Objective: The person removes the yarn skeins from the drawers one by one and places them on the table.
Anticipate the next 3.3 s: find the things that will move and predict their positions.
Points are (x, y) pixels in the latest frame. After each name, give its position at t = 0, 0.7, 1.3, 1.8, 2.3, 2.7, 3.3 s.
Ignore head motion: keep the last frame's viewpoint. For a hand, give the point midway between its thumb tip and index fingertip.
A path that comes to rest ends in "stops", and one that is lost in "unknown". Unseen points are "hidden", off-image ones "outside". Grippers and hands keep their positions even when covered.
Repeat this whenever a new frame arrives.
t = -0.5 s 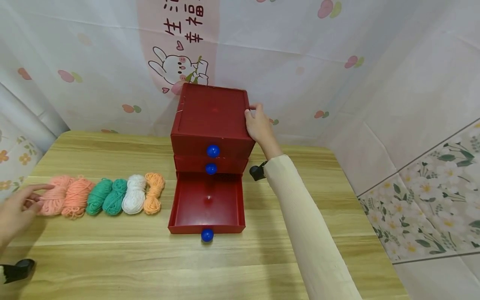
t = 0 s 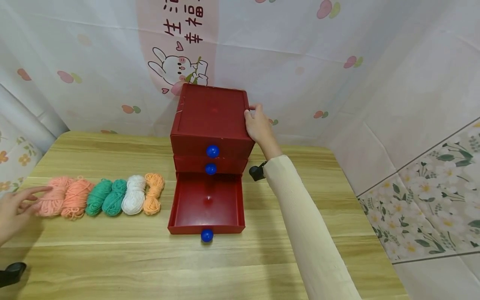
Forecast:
red drawer with blue knob: (208, 206) (208, 206) (208, 206) (208, 206) (208, 206) (207, 204) (210, 196)
left hand: (45, 194) (130, 204) (195, 249) (208, 247) (210, 242) (210, 238) (214, 225)

